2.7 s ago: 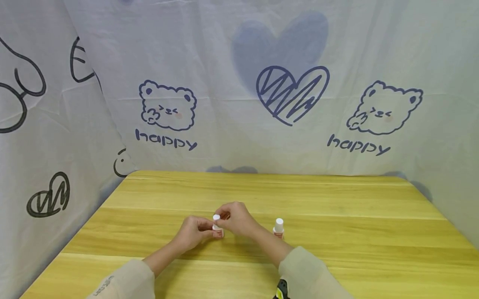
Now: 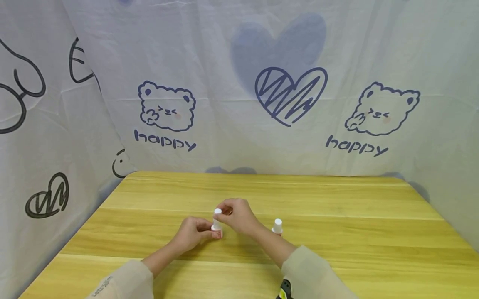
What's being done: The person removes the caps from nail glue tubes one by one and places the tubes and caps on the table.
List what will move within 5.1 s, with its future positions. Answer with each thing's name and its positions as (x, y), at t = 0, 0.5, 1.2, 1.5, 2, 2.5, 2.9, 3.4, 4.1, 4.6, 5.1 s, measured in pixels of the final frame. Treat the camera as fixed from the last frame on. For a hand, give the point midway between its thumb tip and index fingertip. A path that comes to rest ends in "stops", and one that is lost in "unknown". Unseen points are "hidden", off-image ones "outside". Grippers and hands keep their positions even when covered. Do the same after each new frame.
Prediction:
white nail glue cap with brush: (218, 213) (219, 214) (223, 216) (225, 218) (227, 221) (230, 228) (232, 229) stops
right hand: (214, 211) (216, 211) (221, 214) (223, 216) (226, 220) (228, 227) (230, 228) stops

